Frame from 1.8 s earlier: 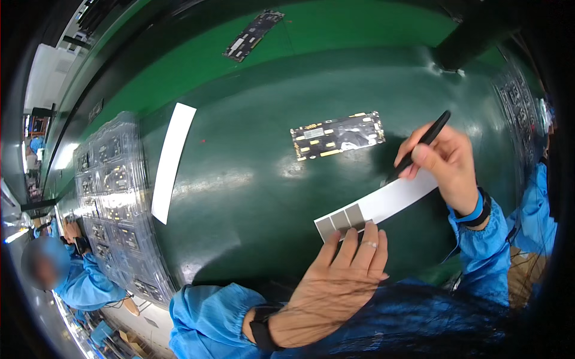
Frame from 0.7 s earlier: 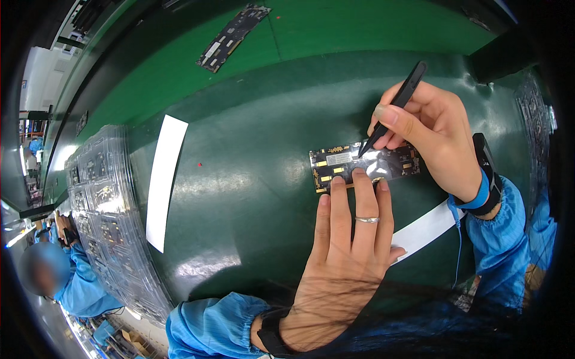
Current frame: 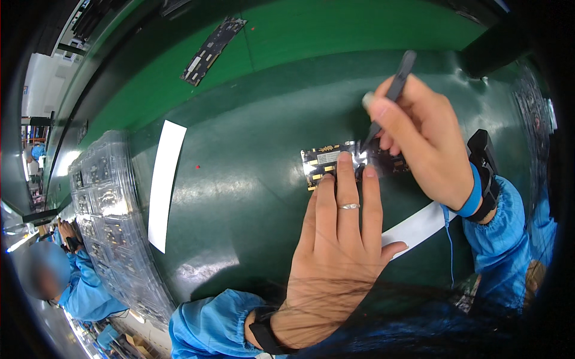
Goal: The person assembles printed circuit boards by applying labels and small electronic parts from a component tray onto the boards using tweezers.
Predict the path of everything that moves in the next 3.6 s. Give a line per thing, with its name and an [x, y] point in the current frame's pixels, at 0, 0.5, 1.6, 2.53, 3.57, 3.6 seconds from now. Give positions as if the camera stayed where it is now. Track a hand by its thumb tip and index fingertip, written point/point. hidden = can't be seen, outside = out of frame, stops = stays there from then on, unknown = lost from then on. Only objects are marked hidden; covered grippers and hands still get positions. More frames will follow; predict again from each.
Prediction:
black tweezers: [388, 101] [431, 217] [393, 116] [387, 113] [436, 231] [436, 231]
left hand: [392, 244]/[364, 174] [393, 306]/[398, 268] [392, 253]/[367, 197] [390, 251]/[367, 196] [391, 309]/[393, 274] [391, 310]/[393, 276]
right hand: [376, 106]/[375, 110] [422, 232]/[417, 221] [382, 117]/[378, 120] [375, 114]/[367, 117] [424, 245]/[423, 233] [424, 247]/[423, 235]

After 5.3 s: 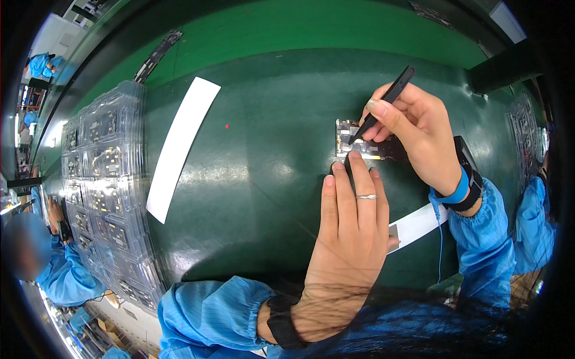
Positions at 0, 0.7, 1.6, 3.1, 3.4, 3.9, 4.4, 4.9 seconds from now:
black tweezers: [383, 104] [385, 103] [427, 200] [433, 189] [434, 147] [384, 94] [384, 96] [419, 93]
right hand: [374, 106]/[366, 106] [372, 108]/[366, 106] [417, 210]/[413, 202] [431, 193]/[424, 187] [429, 143]/[419, 143] [378, 93]/[370, 95] [376, 96]/[368, 94] [413, 97]/[399, 83]

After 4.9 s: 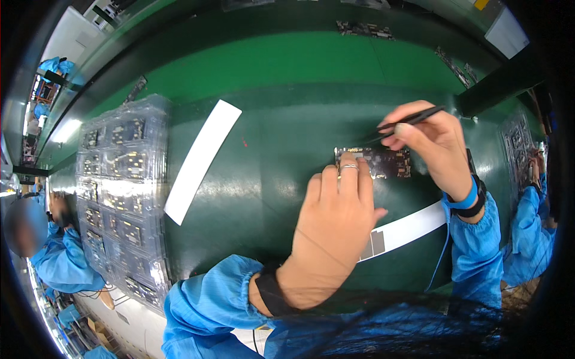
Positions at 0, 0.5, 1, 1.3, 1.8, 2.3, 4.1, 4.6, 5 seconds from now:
black tweezers: [404, 123] [453, 152] [452, 161] [422, 218] [433, 162] [424, 157] [464, 140] [446, 154] [455, 140]
white backing strip with gray pads: [400, 232] [400, 232] [400, 232] [400, 232] [404, 194] [414, 200] stops
black circuit board: [373, 162] [280, 52] [256, 51] stops
black circuit board: [364, 30] [364, 30] [344, 25] [390, 140] [405, 159] stops
left hand: [372, 212]/[359, 163] [265, 69]/[254, 66] [335, 30]/[322, 17] [390, 142]/[385, 122] [396, 256]/[398, 205] [398, 249]/[399, 201] [434, 252]/[429, 193] [434, 243]/[435, 206] [446, 245]/[439, 198]
right hand: [399, 127]/[388, 116] [456, 151]/[449, 146] [448, 165]/[441, 158] [411, 236]/[413, 223] [424, 173]/[422, 159] [417, 169]/[413, 161] [454, 151]/[452, 143] [438, 164]/[435, 155] [447, 148]/[444, 143]

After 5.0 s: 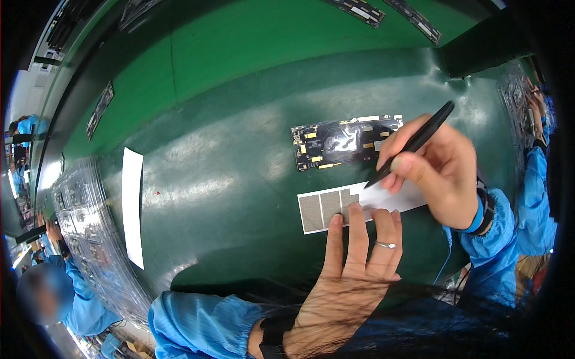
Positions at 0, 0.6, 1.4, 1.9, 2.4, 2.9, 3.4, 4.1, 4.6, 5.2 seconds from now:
black tweezers: [411, 144] [405, 153] [429, 102] [409, 97] [408, 99] [409, 99] [433, 95] [441, 72] [409, 176] [424, 134]
black circuit board: [348, 142] [348, 142] [348, 142] [345, 148] [353, 146] [353, 146] [359, 148] [108, 85] stops
black circuit board: [352, 8] [352, 8] [352, 8] [352, 8] [352, 8] [352, 8] [352, 8] [238, 16] [372, 145] [372, 145]
left hand: [395, 274]/[385, 220] [382, 264]/[385, 218] [398, 247]/[396, 201] [392, 244]/[371, 180] [391, 245]/[370, 182] [387, 229]/[372, 173] [388, 244]/[380, 172] [241, 30]/outside [348, 155]/[340, 140] [379, 276]/[374, 234]
right hand: [393, 161]/[388, 149] [387, 173]/[386, 157] [419, 106]/[412, 100] [398, 113]/[392, 107] [396, 113]/[391, 109] [397, 115]/[393, 109] [417, 108]/[406, 94] [443, 68]/[424, 65] [393, 197]/[391, 181] [412, 144]/[405, 136]

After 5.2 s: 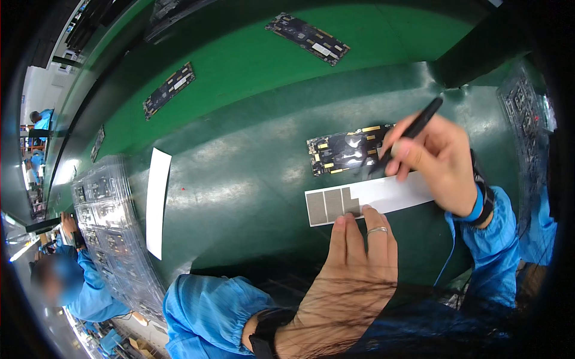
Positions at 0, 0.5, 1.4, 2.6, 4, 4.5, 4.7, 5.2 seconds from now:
black tweezers: [404, 137] [401, 100] [401, 99] [404, 96] [414, 145] [424, 115] stops
left hand: [374, 263]/[368, 226] [393, 229]/[381, 173] unknown
right hand: [394, 146]/[389, 141] [392, 104]/[386, 105] [392, 105]/[386, 105] [395, 105]/[389, 103] [401, 158]/[395, 147] [416, 118]/[408, 115] [419, 120]/[411, 117] [419, 122]/[413, 119]

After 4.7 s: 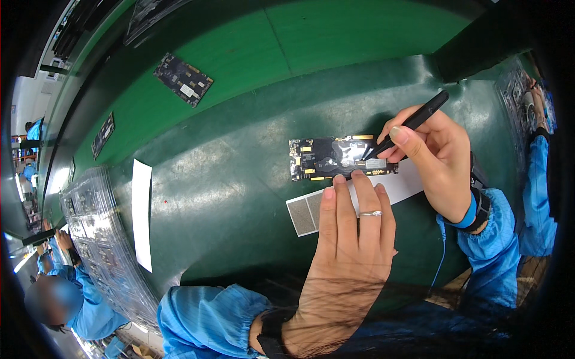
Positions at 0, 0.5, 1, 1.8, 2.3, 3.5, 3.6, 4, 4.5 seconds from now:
black tweezers: [406, 126] [406, 126] [434, 96] [421, 101] [442, 94] [411, 103] [405, 109] [399, 117] [401, 113]
black circuit board: [183, 79] [183, 79] [183, 79] [173, 100] [328, 130] [339, 154] [340, 158] [345, 172] [345, 172]
left hand: [379, 223]/[367, 181] [388, 241]/[374, 193] [368, 194]/[359, 150] [162, 97]/[140, 83] [310, 153]/[313, 116] [388, 235]/[375, 180] [382, 243]/[371, 180] [382, 252]/[366, 195] [388, 248]/[370, 191]
right hand: [394, 132]/[386, 126] [394, 133]/[388, 128] [434, 95]/[421, 84] [425, 97]/[410, 89] [452, 85]/[431, 80] [404, 102]/[393, 101] [397, 110]/[387, 109] [388, 118]/[382, 122] [394, 112]/[387, 120]

